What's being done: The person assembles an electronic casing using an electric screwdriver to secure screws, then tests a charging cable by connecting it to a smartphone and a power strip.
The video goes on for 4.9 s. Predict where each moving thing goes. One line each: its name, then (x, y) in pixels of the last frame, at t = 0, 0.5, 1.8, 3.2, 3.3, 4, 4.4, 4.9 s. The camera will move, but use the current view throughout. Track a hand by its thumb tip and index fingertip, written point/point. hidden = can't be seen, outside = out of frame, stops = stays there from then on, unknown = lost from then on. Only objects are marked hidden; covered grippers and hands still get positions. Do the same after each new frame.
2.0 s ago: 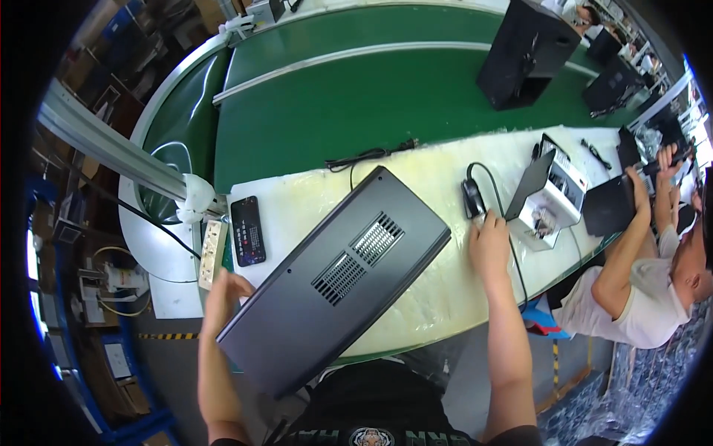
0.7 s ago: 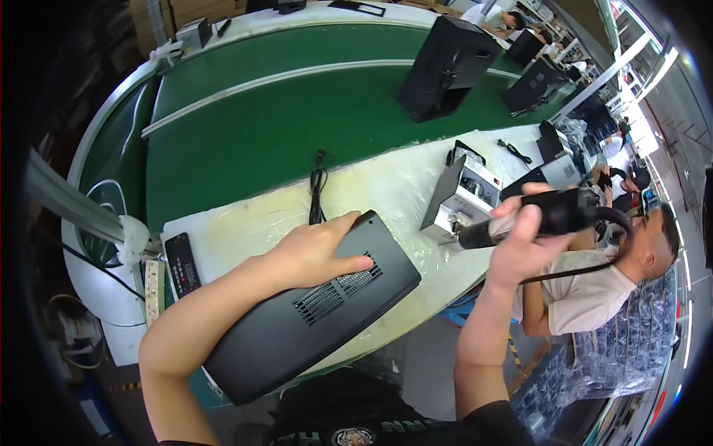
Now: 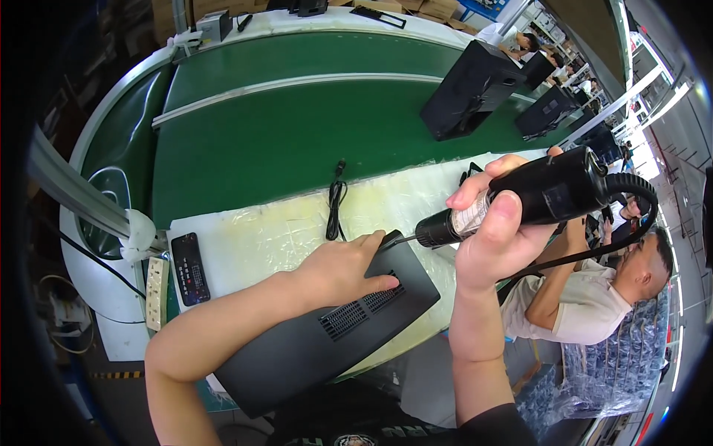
black speaker casing: (332, 321) (328, 321) (328, 328) (325, 326) (323, 326) (290, 323) (368, 268) (384, 255)
black electric screwdriver: (513, 201) (530, 212) (368, 415) (347, 350) (412, 346) (535, 242) (658, 200) (622, 77)
left hand: (395, 284)/(378, 239) (394, 288)/(380, 239) (306, 332)/(283, 297) (291, 327)/(274, 302) (281, 321)/(270, 305) (179, 243)/(209, 256) (463, 226)/(419, 158) (476, 222)/(433, 166)
right hand: (510, 196)/(552, 141) (521, 198)/(548, 164) (368, 416)/(511, 198) (352, 352)/(471, 175) (432, 344)/(542, 180) (520, 226)/(548, 224) (680, 177)/(671, 164) unknown

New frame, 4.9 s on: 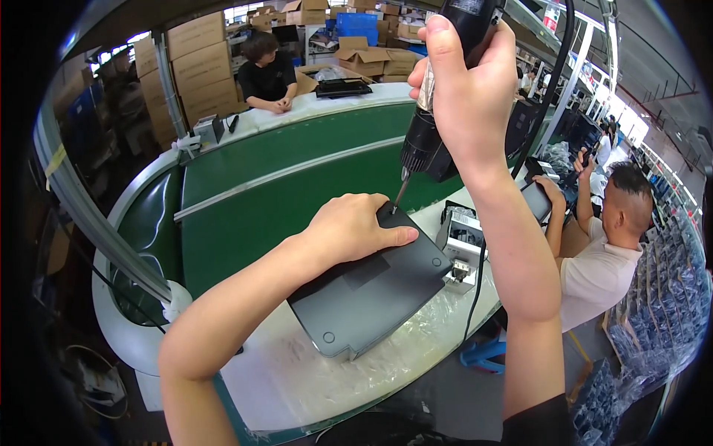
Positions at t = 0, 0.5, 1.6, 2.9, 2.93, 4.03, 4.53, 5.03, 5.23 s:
black speaker casing: (370, 288) (371, 289) (335, 290) (366, 289) (366, 288) (361, 276) (363, 279) (355, 277) (346, 282)
black electric screwdriver: (443, 89) (440, 84) (510, 237) (369, 166) (368, 166) (501, 212) (488, 256) (367, 247) (347, 242)
left hand: (416, 239)/(383, 211) (417, 239)/(384, 215) (265, 311)/(269, 301) (359, 283)/(343, 250) (359, 283)/(344, 251) (316, 356)/(313, 340) (334, 341)/(311, 316) (338, 332)/(319, 309) (339, 331)/(321, 310)
right hand: (435, 15)/(449, 21) (428, 30)/(440, 38) (501, 228)/(521, 222) (349, 163)/(375, 141) (347, 165)/(372, 140) (496, 198)/(510, 193) (488, 244)/(500, 234) (356, 250)/(390, 171) (325, 252)/(359, 170)

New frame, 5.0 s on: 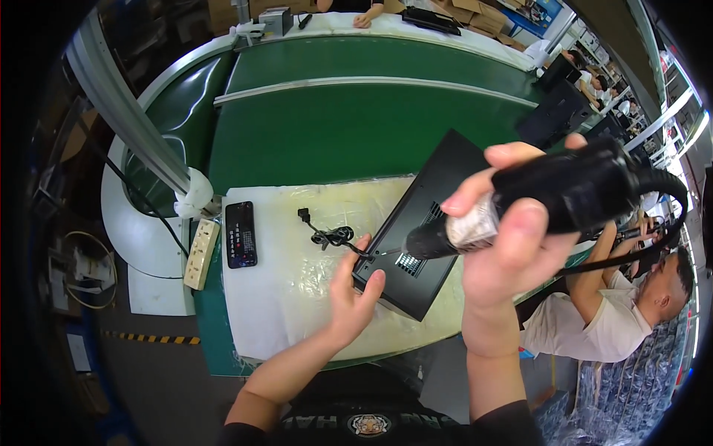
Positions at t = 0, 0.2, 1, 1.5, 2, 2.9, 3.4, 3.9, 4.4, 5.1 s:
black speaker casing: (423, 217) (410, 220) (403, 272) (435, 222) (429, 226) (420, 200) (404, 286) (429, 221) (391, 177) (440, 86)
black electric screwdriver: (524, 201) (500, 184) (460, 185) (570, 239) (574, 272) (453, 239) (427, 220) (502, 277) (448, 298) (448, 294)
left hand: (381, 273)/(366, 239) (382, 272)/(367, 241) (383, 273)/(370, 244) (374, 272)/(360, 236) (382, 275)/(368, 240) (386, 277)/(370, 244) (384, 276)/(371, 244) (341, 250)/(361, 259) (314, 213)/(331, 196) (402, 73)/(411, 67)
right hand: (534, 204)/(564, 125) (479, 188)/(534, 105) (435, 206)/(490, 117) (571, 224)/(586, 230) (605, 266)/(623, 229) (405, 305)/(498, 141) (400, 265)/(468, 125) (516, 255)/(506, 245) (442, 276)/(437, 275) (435, 275)/(432, 275)

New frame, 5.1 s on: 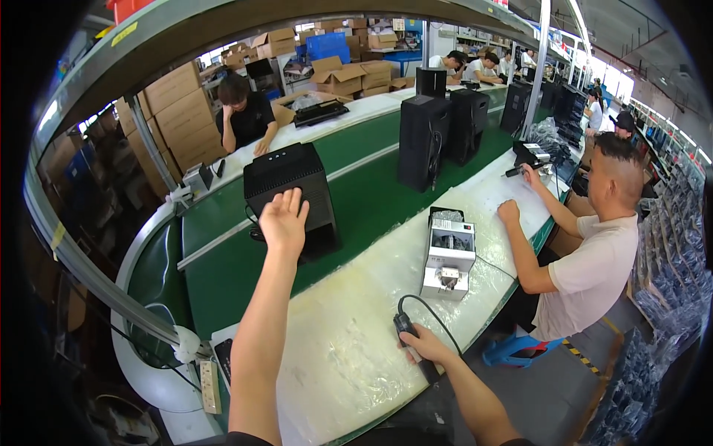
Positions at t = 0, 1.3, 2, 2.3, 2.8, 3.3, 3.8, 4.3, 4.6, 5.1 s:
black speaker casing: (303, 195) (254, 203) stops
black electric screwdriver: (414, 346) (405, 306) stops
orange plastic bin: (131, 7) (131, 7) (119, 9) hidden outside (96, 37) (113, 15) (108, 24) (120, 19) (118, 23)
left hand: (277, 200)/(285, 188) (357, 329)/(362, 325) (367, 327)/(373, 321) (368, 329)/(373, 324) stops
right hand: (400, 335)/(402, 335) (318, 199)/(308, 180) unknown

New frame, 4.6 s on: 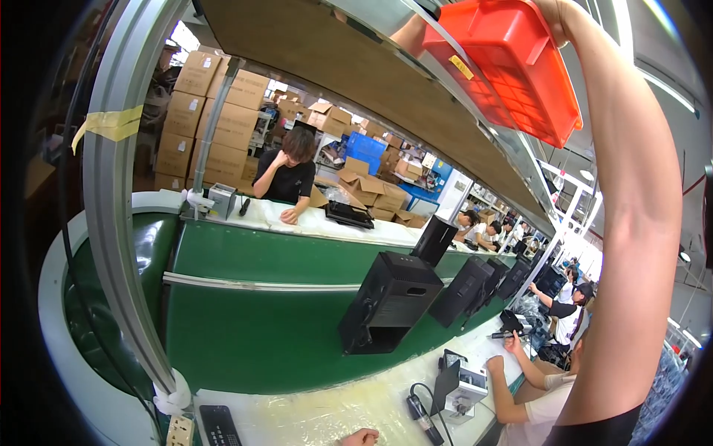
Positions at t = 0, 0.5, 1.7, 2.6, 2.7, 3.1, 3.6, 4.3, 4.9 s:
white charger with cable: hidden hidden hidden hidden hidden hidden hidden (608, 34) (628, 69)
right hand: outside/(477, 19) outside/(478, 19) outside/(480, 20) outside/(478, 27) outside/(479, 26) (475, 1)/(484, 29) outside unknown

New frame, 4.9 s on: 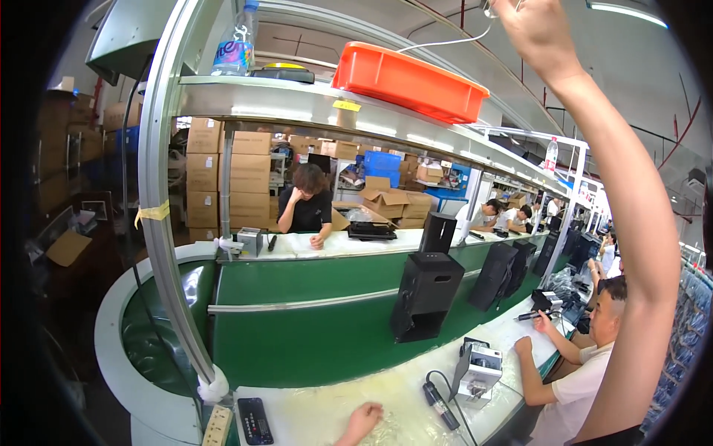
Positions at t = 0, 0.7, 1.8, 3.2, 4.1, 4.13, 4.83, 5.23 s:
white charger with cable: (488, 20) (428, 173) (400, 313) outside outside outside outside outside
left hand: (376, 407)/(380, 403) (382, 45)/(377, 55) (316, 311)/(320, 291) outside outside outside outside outside
right hand: outside (435, 178)/(438, 166) (396, 302)/(386, 297) (406, 163)/(418, 143) (327, 439)/(302, 441) (330, 431)/(304, 439) (322, 440)/(306, 443) outside

